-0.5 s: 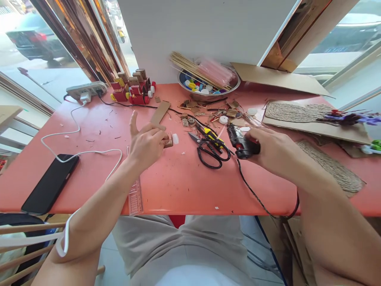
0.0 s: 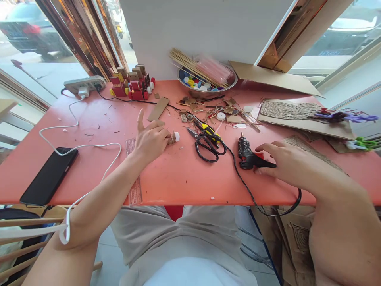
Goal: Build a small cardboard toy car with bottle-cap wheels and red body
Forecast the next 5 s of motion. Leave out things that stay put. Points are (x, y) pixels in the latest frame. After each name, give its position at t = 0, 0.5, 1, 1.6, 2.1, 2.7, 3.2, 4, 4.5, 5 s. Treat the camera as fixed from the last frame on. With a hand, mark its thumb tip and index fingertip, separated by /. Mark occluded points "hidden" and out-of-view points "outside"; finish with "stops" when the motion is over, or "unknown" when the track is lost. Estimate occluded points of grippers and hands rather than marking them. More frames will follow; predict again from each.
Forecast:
left hand: (167, 134)/(169, 143) (153, 129)/(154, 124) (154, 145)/(157, 135) (153, 143)/(156, 139) (153, 142)/(156, 138) (153, 142)/(156, 137) (153, 142)/(155, 137) (157, 141)/(159, 134) stops
right hand: (260, 161)/(253, 155) (193, 147)/(190, 137) (176, 142)/(171, 133) (178, 138)/(170, 134) (178, 139)/(171, 135) (178, 139)/(171, 135) (172, 142)/(167, 130) (169, 141)/(167, 138) (171, 141)/(166, 139) (169, 142)/(163, 136)

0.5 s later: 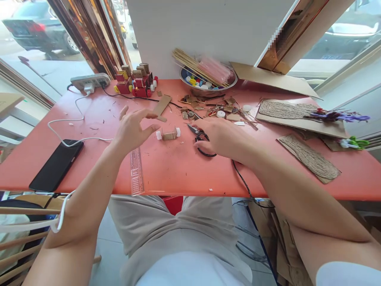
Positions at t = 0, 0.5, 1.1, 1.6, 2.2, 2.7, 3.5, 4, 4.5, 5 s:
left hand: (156, 125)/(157, 120) (156, 140)/(159, 131) (156, 138)/(158, 134) (155, 137)/(158, 134) (156, 137)/(158, 133) (156, 138)/(158, 133) (159, 136)/(161, 130) (159, 137)/(161, 130) (158, 136)/(160, 130) (156, 139)/(158, 131)
right hand: (194, 143)/(191, 133) (178, 138)/(173, 129) (179, 134)/(172, 130) (180, 135)/(172, 131) (180, 135)/(172, 132) (174, 138)/(169, 127) (171, 136)/(169, 134) (173, 136)/(168, 135) (171, 138)/(165, 132) (176, 137)/(167, 127)

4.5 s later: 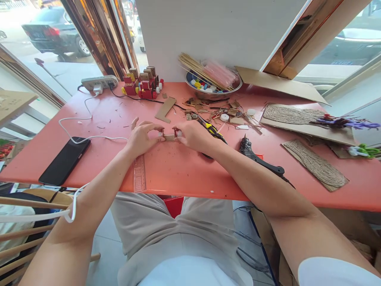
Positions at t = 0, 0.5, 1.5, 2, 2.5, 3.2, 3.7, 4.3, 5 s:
left hand: (161, 137)/(164, 131) (160, 139)/(162, 132) (160, 138)/(161, 134) (160, 138)/(161, 133) (160, 139)/(160, 132) (162, 138)/(161, 130) (154, 124)/(153, 121) (151, 122)/(151, 119) (159, 139)/(159, 131)
right hand: (174, 139)/(169, 133) (179, 138)/(170, 128) (179, 139)/(170, 127) (180, 136)/(170, 128) (179, 138)/(170, 126) (172, 140)/(165, 126) (166, 135)/(167, 138) (166, 129)/(165, 135) (174, 141)/(165, 127)

